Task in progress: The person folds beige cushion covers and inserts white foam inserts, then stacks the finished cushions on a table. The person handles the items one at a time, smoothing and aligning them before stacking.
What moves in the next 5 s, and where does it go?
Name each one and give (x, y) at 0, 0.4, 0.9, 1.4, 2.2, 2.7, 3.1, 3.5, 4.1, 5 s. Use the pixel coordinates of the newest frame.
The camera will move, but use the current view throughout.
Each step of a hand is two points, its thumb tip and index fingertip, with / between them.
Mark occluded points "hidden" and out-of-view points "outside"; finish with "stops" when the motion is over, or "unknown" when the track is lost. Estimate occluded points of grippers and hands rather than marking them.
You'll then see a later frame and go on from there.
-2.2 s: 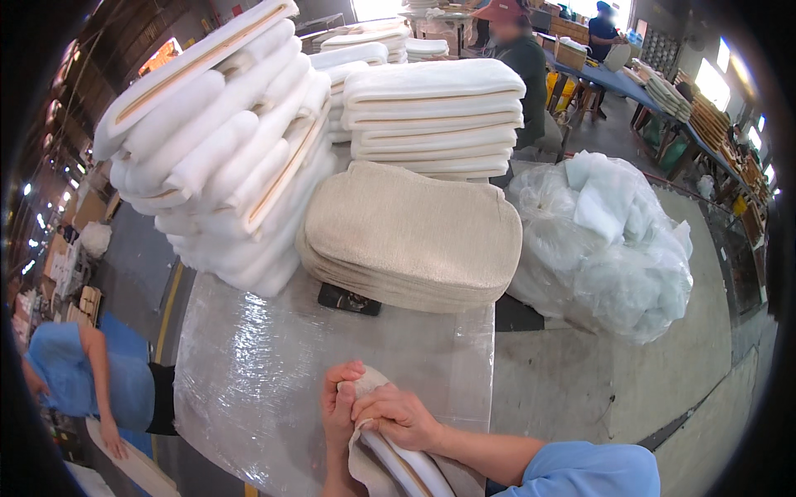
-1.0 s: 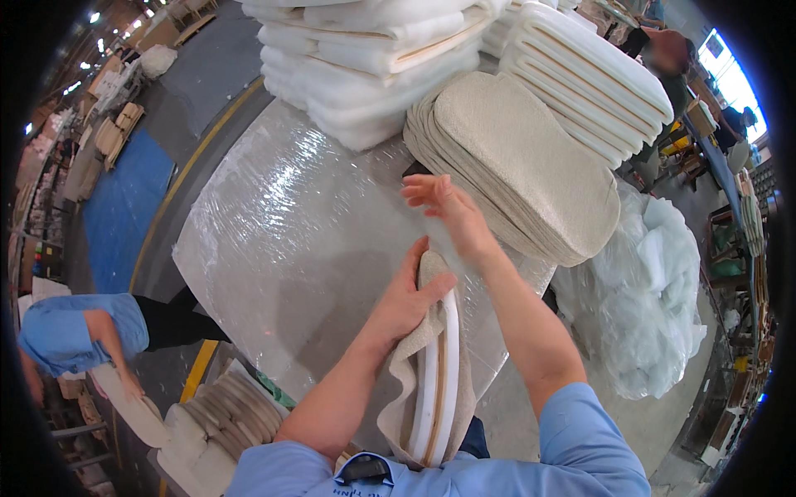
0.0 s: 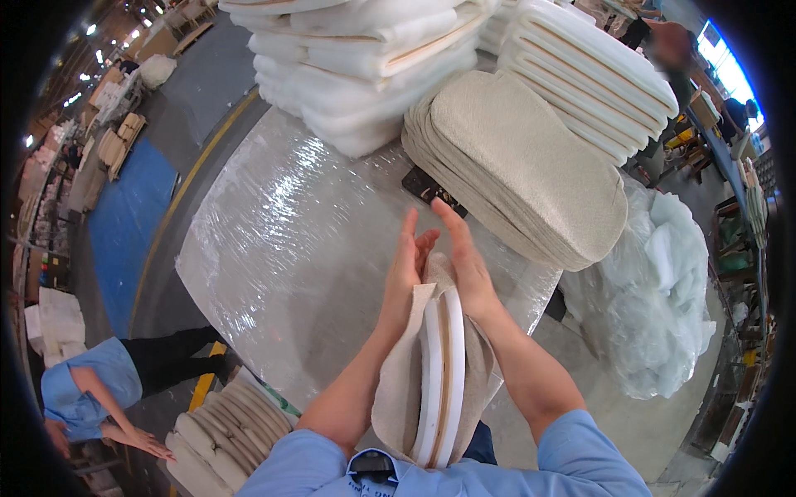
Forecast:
beige cushion cover: (404, 369) (473, 386) (478, 384) (474, 392) (428, 388) (422, 366) (419, 365) (429, 367) (438, 373) (389, 421)
white foam insert: (443, 373) (449, 383) (462, 381) (447, 372) (444, 383) (441, 381) (441, 380) (451, 377) (457, 375) (389, 399)
left hand: (409, 237)/(411, 219) (444, 296)/(434, 252) (438, 306)/(435, 281) (427, 308)/(428, 304) (523, 300)/(515, 280) (423, 238)/(458, 252) (413, 245)/(457, 251) (437, 253)/(464, 252) (457, 260)/(465, 245) (258, 394)/(272, 382)
right hand: (459, 248)/(439, 207) (455, 285)/(447, 260) (442, 297)/(443, 296) (435, 300)/(426, 291) (450, 324)/(436, 313) (436, 314)/(427, 314) (438, 314)/(427, 311) (480, 315)/(463, 301) (469, 202)/(452, 191) (535, 370)/(501, 359)

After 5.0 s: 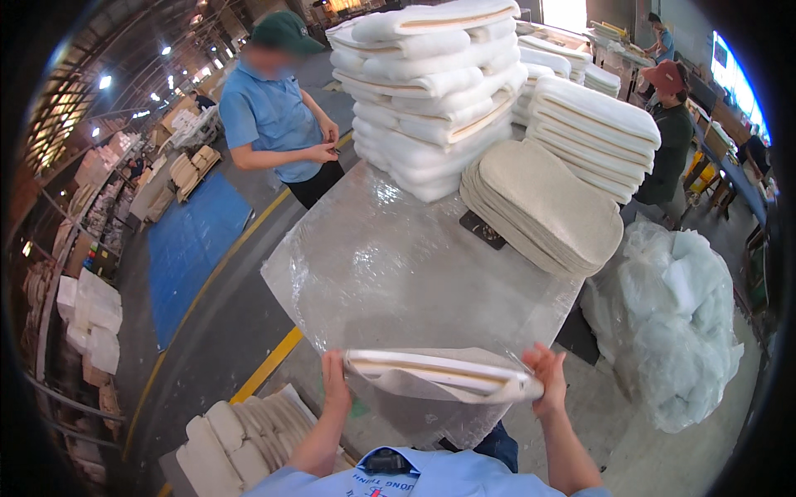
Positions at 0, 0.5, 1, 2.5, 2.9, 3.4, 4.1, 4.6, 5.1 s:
beige cushion cover: (438, 389) (450, 375) (437, 364) (470, 357) (472, 372) (467, 365) (479, 386) (486, 408) (480, 415)
white foam insert: (440, 369) (445, 357) (456, 361) (489, 360) hidden hidden hidden hidden hidden
left hand: (330, 355)/(342, 351) (403, 440)/(384, 396) (445, 454)/(431, 401) (438, 301)/(437, 290) (397, 375)/(393, 376) (361, 364)/(366, 366) (384, 425)/(390, 423) (427, 442)/(403, 431) (448, 381)/(436, 379)
right hand: (559, 354)/(532, 348) (539, 257)/(510, 258) (478, 292)/(489, 270) (509, 275)/(503, 273) (532, 313)/(530, 319) (547, 293)/(540, 300) (549, 321)/(530, 323) (526, 364)/(531, 334) (470, 374)/(465, 363)

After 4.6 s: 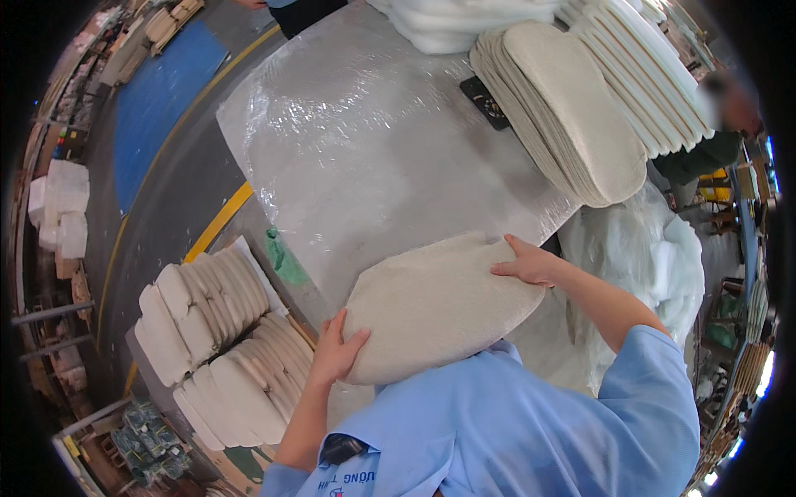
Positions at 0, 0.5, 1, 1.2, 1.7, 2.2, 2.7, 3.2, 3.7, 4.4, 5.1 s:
beige cushion cover: (435, 307) (427, 312) (432, 315) (435, 311) (431, 311) (432, 302) (413, 286) (416, 312) (422, 300) (427, 294) (264, 367)
left hand: (364, 333)/(341, 312) (400, 264)/(387, 258) (395, 254)/(384, 258) (395, 252)/(385, 254) (404, 309)/(405, 286) (329, 321)/(337, 308) (276, 303)/(299, 291) (380, 371)/(380, 329) (374, 346)/(361, 320) (346, 306)/(354, 300) (337, 360)/(256, 319)
right hand: (491, 270)/(504, 237) (426, 261)/(422, 246) (413, 243)/(416, 241) (413, 242)/(416, 237) (430, 303)/(422, 282) (495, 239)/(489, 241) (560, 185)/(508, 208) (480, 329)/(458, 291) (515, 283)/(498, 250) (520, 241)/(508, 246) (255, 446)/(201, 419)

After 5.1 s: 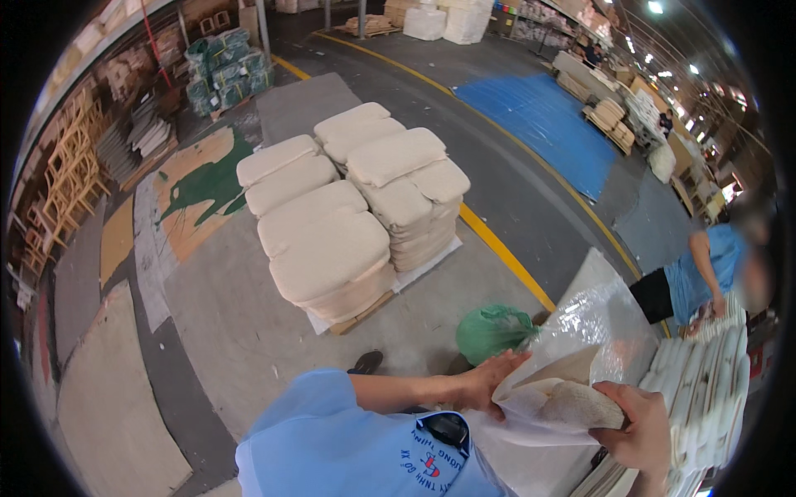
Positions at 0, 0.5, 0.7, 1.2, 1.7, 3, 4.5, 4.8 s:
beige cushion cover: (566, 404) (426, 258) (376, 227) (365, 210) (368, 219) hidden hidden hidden
white foam insert: hidden hidden hidden hidden (738, 393) (738, 393) (717, 333) (695, 350)
left hand: (497, 422)/(529, 353) (412, 274)/(422, 270) (367, 232)/(375, 233) (366, 242)/(360, 260) (373, 244)/(370, 238) (572, 473)/(569, 473) outside/(581, 491) outside/(590, 493)
right hand: (595, 439)/(601, 392) (512, 185)/(512, 170) (535, 276)/(535, 271) (475, 455)/(481, 453) (440, 456)/(447, 457) outside (698, 452)/(698, 441) unknown

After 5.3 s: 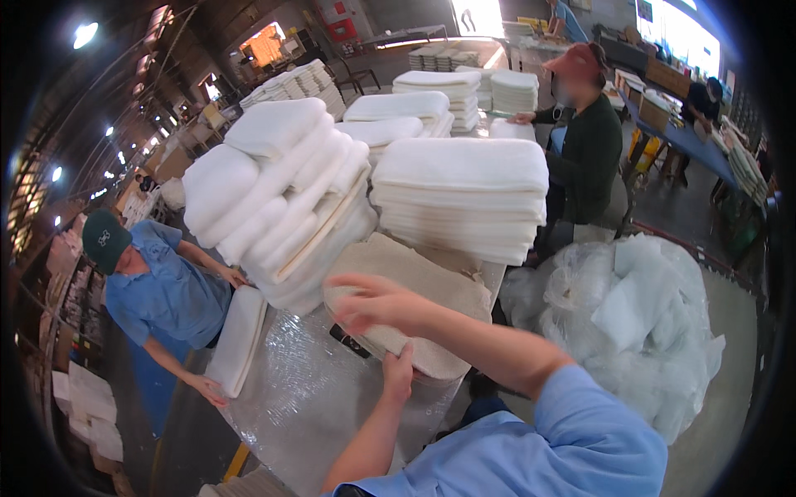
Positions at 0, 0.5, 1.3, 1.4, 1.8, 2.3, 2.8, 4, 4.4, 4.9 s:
white foam insert: (460, 163) (460, 163) (466, 167) (466, 180) (464, 186) (448, 218) (408, 325) (400, 326) (397, 323) (394, 320)
left hand: (410, 342)/(408, 337) (353, 352)/(354, 350) (376, 160)/(370, 164) (383, 162)/(377, 167) (388, 158)/(382, 171) (337, 196)/(339, 202) (309, 372)/(322, 374) unknown
right hand: (344, 293)/(334, 286) (542, 253)/(518, 258) (557, 178)/(548, 181) (556, 178)/(548, 182) (548, 176)/(544, 183) (562, 210)/(555, 204) (482, 260)/(474, 258) (430, 258)/(434, 247) (451, 186)/(425, 183) (424, 257)/(430, 254)

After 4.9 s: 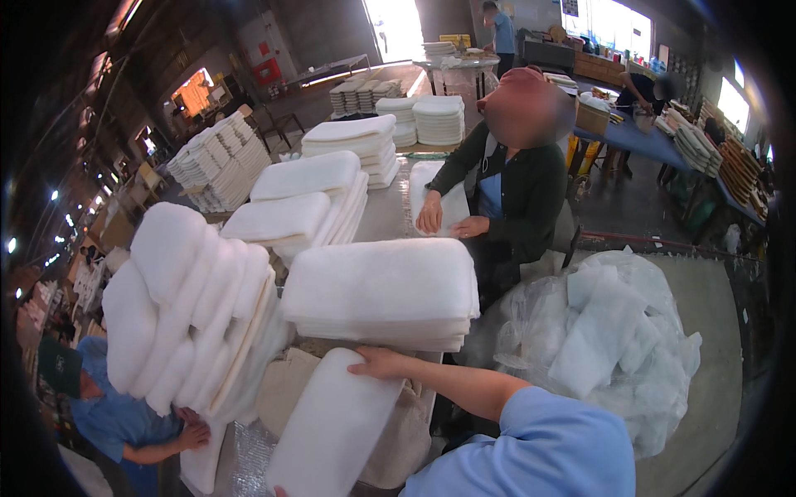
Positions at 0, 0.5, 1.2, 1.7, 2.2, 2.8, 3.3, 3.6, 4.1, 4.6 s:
white foam insert: (333, 425) (328, 449) outside outside outside outside outside outside stops
right hand: (346, 370)/(355, 355) (339, 397)/(350, 389) outside/(357, 492) (336, 488)/(347, 468) (343, 491)/(360, 482) (356, 485)/(354, 495) (355, 491)/(356, 494) (367, 480)/(334, 470) (321, 455)/(321, 441) (322, 419)/(315, 413)

